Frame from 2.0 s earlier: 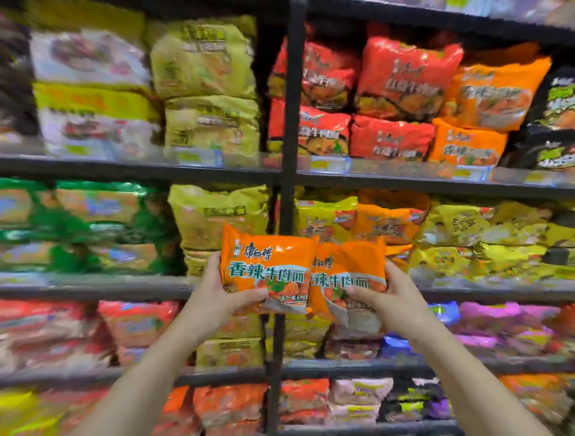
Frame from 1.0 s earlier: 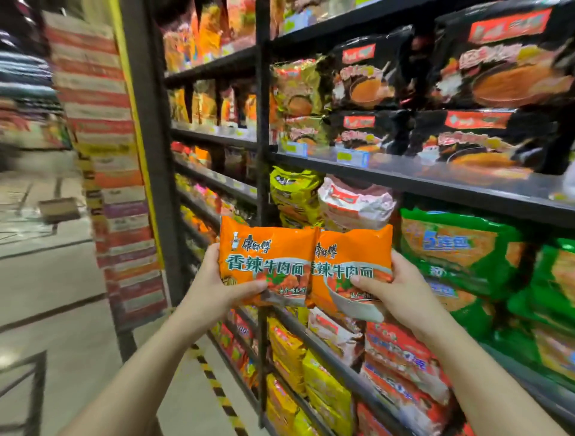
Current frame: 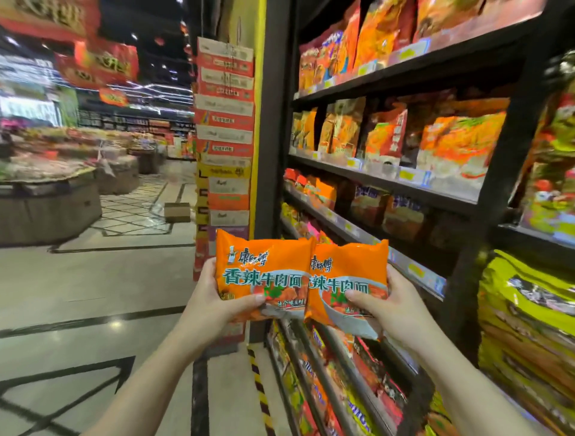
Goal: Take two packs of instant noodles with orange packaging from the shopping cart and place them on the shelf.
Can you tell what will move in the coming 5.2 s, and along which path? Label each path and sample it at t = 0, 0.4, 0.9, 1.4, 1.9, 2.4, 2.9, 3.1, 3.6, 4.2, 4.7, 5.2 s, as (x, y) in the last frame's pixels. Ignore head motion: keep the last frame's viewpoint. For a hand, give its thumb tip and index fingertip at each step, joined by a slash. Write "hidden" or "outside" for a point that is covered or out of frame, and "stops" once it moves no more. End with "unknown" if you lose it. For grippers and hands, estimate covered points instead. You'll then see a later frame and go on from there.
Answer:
orange instant noodle pack: (263, 278) (249, 232) (270, 202) (293, 192) (305, 187) (305, 186) (308, 186) (308, 184) (315, 187) (332, 195) (333, 199) (330, 199)
orange instant noodle pack: (346, 285) (298, 231) (303, 197) (313, 187) (320, 188) (330, 190) (328, 193) (331, 195) (322, 185) hidden hidden hidden
left hand: (265, 297)/(238, 259) (246, 240)/(231, 218) (268, 207)/(259, 192) (287, 196)/(286, 184) (295, 191)/(299, 179) (296, 190)/(298, 177) (299, 189)/(302, 177) (299, 187)/(303, 177) (307, 190)/(313, 180) (324, 198)/(324, 192) (325, 201)/(326, 196) (314, 193)/(319, 182)
right hand: (346, 292)/(354, 268) (298, 238)/(307, 223) (303, 203)/(311, 193) (313, 193)/(323, 185) (321, 193)/(327, 188) (332, 190)/(335, 193) (327, 199)/(330, 198) (331, 199)/(335, 201) (311, 189)/(323, 185) (324, 199)/(334, 195) (326, 204)/(336, 201) (317, 198)/(336, 191)

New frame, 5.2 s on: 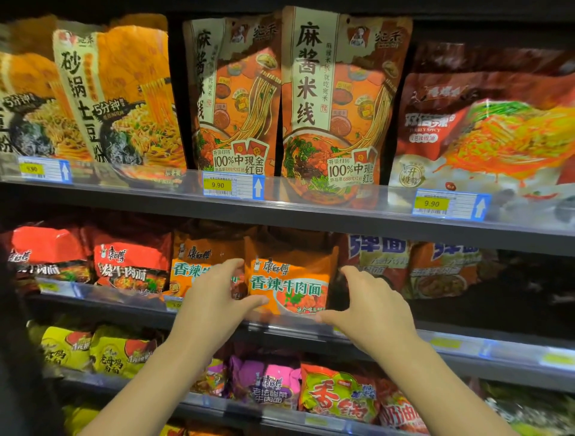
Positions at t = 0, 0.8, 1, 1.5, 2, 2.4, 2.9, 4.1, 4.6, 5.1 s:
left hand: (269, 297)/(243, 256) outside/(384, 361) outside unknown
right hand: (309, 312)/(337, 270) outside outside unknown

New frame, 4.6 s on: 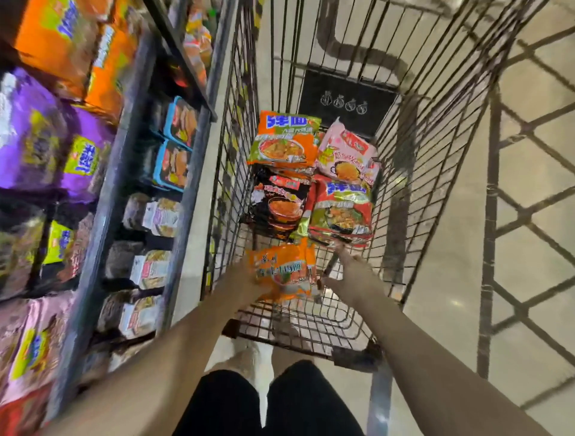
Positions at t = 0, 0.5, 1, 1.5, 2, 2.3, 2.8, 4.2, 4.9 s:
orange instant noodle pack: (279, 271) (277, 274) (278, 271) (284, 254) (23, 138) hidden hidden hidden hidden
orange instant noodle pack: (309, 268) (310, 276) (308, 280) (340, 254) (386, 118) hidden hidden hidden hidden
right hand: (323, 278)/(337, 247) (305, 274)/(311, 274) (294, 281)/(305, 265) (328, 270)/(342, 248) unknown

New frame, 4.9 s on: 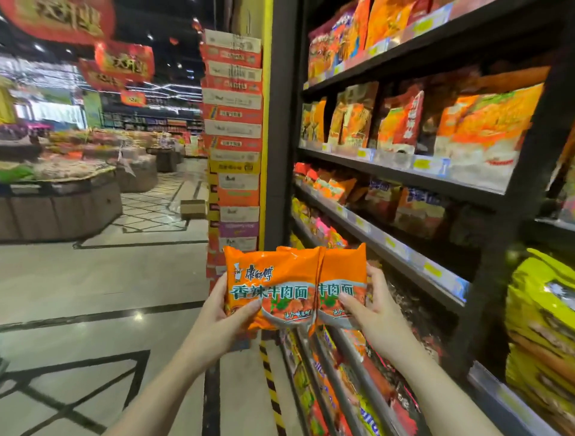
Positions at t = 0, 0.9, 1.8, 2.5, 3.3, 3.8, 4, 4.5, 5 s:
orange instant noodle pack: (273, 289) (286, 196) (320, 180) (321, 180) (321, 181) (316, 177) (316, 177) (321, 177) (323, 178)
orange instant noodle pack: (338, 288) (313, 193) (335, 180) (343, 186) (339, 188) (334, 184) (326, 180) (332, 181) (332, 182)
left hand: (261, 301)/(248, 271) (278, 198)/(276, 187) (311, 178)/(316, 170) (313, 178)/(317, 170) (312, 178)/(317, 171) (308, 176)/(311, 169) (308, 175)/(311, 168) (313, 175)/(316, 167) (312, 178)/(314, 161)
right hand: (338, 291)/(352, 266) (312, 196)/(323, 187) (335, 185)/(337, 182) (336, 190)/(346, 192) (333, 194)/(343, 193) (326, 190)/(346, 187) (323, 185)/(342, 169) (325, 188)/(340, 177) (318, 191)/(321, 180)

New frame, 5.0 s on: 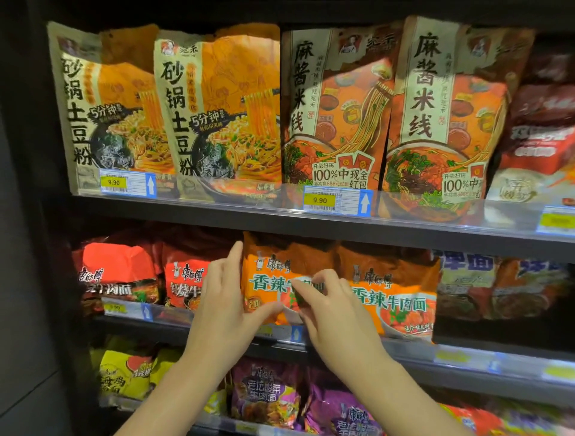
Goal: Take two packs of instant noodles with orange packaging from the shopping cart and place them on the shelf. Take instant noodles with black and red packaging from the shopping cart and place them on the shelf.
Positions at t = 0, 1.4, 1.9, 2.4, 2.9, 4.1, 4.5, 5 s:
left hand: (281, 301)/(241, 241) (262, 314)/(274, 273) (350, 388)/(332, 288) outside outside unknown
right hand: (303, 325)/(297, 291) (293, 315)/(293, 279) (400, 380)/(401, 299) outside unknown

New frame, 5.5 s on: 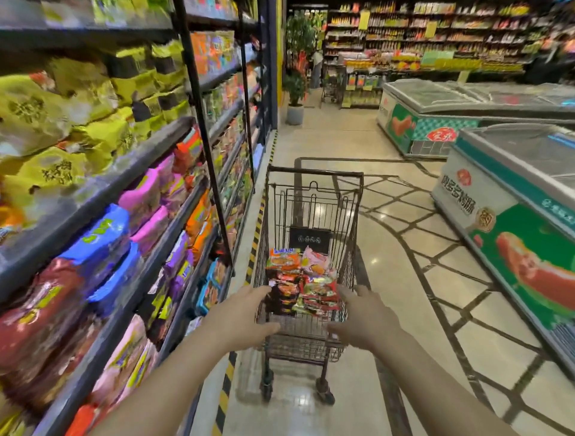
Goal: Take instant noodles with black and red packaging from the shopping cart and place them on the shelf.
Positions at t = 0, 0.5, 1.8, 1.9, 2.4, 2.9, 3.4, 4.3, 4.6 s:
black instant noodle pack: (284, 290) (284, 290) (287, 285) (287, 285) (292, 283) (296, 245) (286, 171) (209, 139) (110, 178)
red and green instant noodle pack: (320, 291) (320, 291) (321, 287) (320, 288) (318, 283) (325, 245) (329, 173) (271, 125) (202, 144)
left hand: (284, 321)/(272, 280) (287, 263)/(282, 247) (285, 287)/(275, 284) (285, 286)/(272, 283) (293, 282)/(286, 281) (295, 246)/(289, 244) (282, 173)/(280, 172) (202, 155)/(197, 151) (101, 197)/(89, 191)
right hand: (322, 321)/(335, 280) (314, 261)/(325, 244) (318, 286)/(325, 290) (315, 286)/(327, 293) (317, 279)/(324, 284) (323, 240)/(332, 243) (330, 173)/(341, 168) (285, 126)/(284, 112) (220, 145)/(218, 129)

